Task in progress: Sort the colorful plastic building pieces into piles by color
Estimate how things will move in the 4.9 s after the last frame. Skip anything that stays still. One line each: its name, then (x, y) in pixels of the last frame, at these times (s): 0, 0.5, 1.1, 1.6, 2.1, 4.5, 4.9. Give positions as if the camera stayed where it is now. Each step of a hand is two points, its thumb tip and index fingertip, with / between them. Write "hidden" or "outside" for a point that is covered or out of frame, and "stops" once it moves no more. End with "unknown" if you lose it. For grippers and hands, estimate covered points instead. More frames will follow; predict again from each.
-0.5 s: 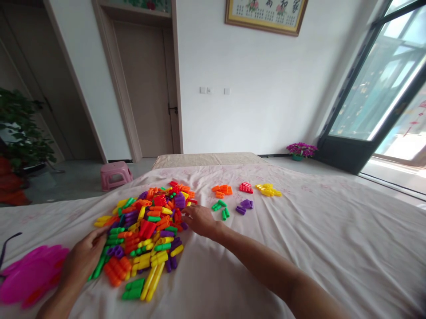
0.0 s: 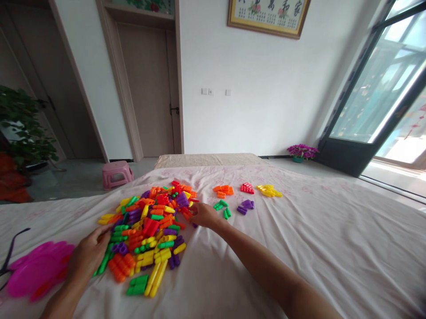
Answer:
red tube block: (186, 213) (186, 213) (171, 226) (170, 228) (180, 221) hidden hidden
left hand: (110, 230)/(112, 227) (108, 230)/(112, 226) (158, 231)/(163, 219) (160, 234)/(165, 225) (157, 230)/(161, 221) (112, 229)/(112, 228) (112, 229)/(113, 226)
right hand: (190, 220)/(190, 215) (187, 219)/(190, 222) (174, 230)/(172, 222) (174, 230)/(173, 224) (178, 226)/(177, 214) (260, 192)/(258, 186) (194, 222)/(190, 221)

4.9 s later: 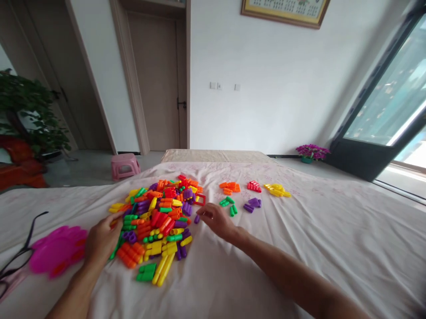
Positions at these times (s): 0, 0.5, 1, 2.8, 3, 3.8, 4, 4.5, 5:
small purple peg: hidden (185, 219) (232, 193) hidden hidden hidden hidden hidden hidden
right hand: (201, 216)/(197, 215) (188, 222)/(186, 221) (235, 195)/(234, 195) (196, 223)/(195, 221) (200, 218)/(200, 216) (249, 200)/(247, 201) (248, 199)/(243, 196) (202, 221)/(198, 222) (200, 219)/(199, 219)

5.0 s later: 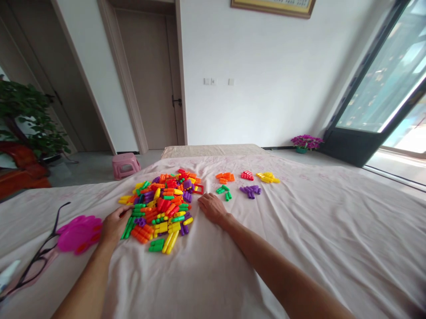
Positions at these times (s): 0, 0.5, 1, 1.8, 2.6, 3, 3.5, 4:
purple tube block: (187, 197) (187, 197) (194, 195) (254, 190) (256, 188) (256, 188) hidden hidden
purple ridged block: (187, 184) (187, 184) (187, 184) (187, 184) (190, 186) (198, 185) (257, 187) (255, 190)
right hand: (200, 204)/(199, 204) (193, 199)/(193, 194) (196, 202)/(196, 194) (254, 192)/(255, 185) (191, 189)/(188, 181) (203, 189)/(201, 181) (258, 191)/(260, 186) (260, 193)/(256, 186)

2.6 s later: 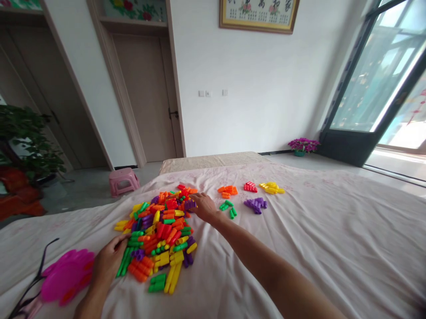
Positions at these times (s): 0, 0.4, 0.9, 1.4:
purple ridged block: (191, 206) (200, 204) (262, 202) (261, 205)
right hand: (192, 208)/(189, 199) (205, 207)/(203, 199) (263, 205)/(265, 199) (265, 208)/(261, 200)

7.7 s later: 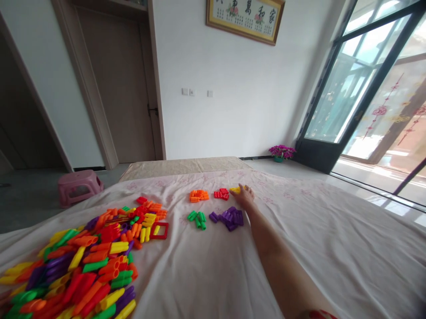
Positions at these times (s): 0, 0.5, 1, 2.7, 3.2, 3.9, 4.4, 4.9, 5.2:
small yellow tube piece: (150, 217) (150, 217) (150, 217) (161, 218) (236, 191) hidden hidden hidden hidden
yellow tube block: hidden hidden hidden hidden hidden (146, 221) (146, 221) (154, 219) (160, 222)
right hand: (232, 190)/(240, 184) (213, 223)/(208, 216) (210, 218)/(207, 214) (162, 231)/(164, 226) (238, 194)/(238, 193) (182, 225)/(177, 225) (156, 223)/(152, 212) (159, 221)/(160, 217) (167, 221)/(167, 219)

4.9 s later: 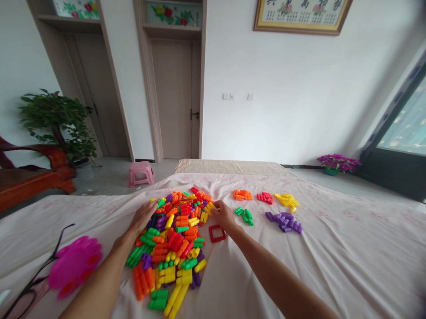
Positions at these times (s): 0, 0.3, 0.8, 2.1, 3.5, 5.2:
yellow tube block: (210, 207) (216, 211) (228, 210) hidden hidden hidden
yellow tube piece: hidden hidden (216, 220) (216, 220) (284, 203) hidden
short yellow peg piece: hidden hidden (216, 232) (216, 232) (216, 232) (282, 198)
left hand: (155, 206)/(159, 201) (165, 208)/(170, 203) (149, 219)/(152, 212) (145, 228)/(145, 223) unknown
right hand: (213, 210)/(213, 207) (220, 211)/(219, 210) (231, 211)/(230, 207) (224, 221)/(220, 216) (271, 208)/(267, 204) (284, 208)/(280, 202)

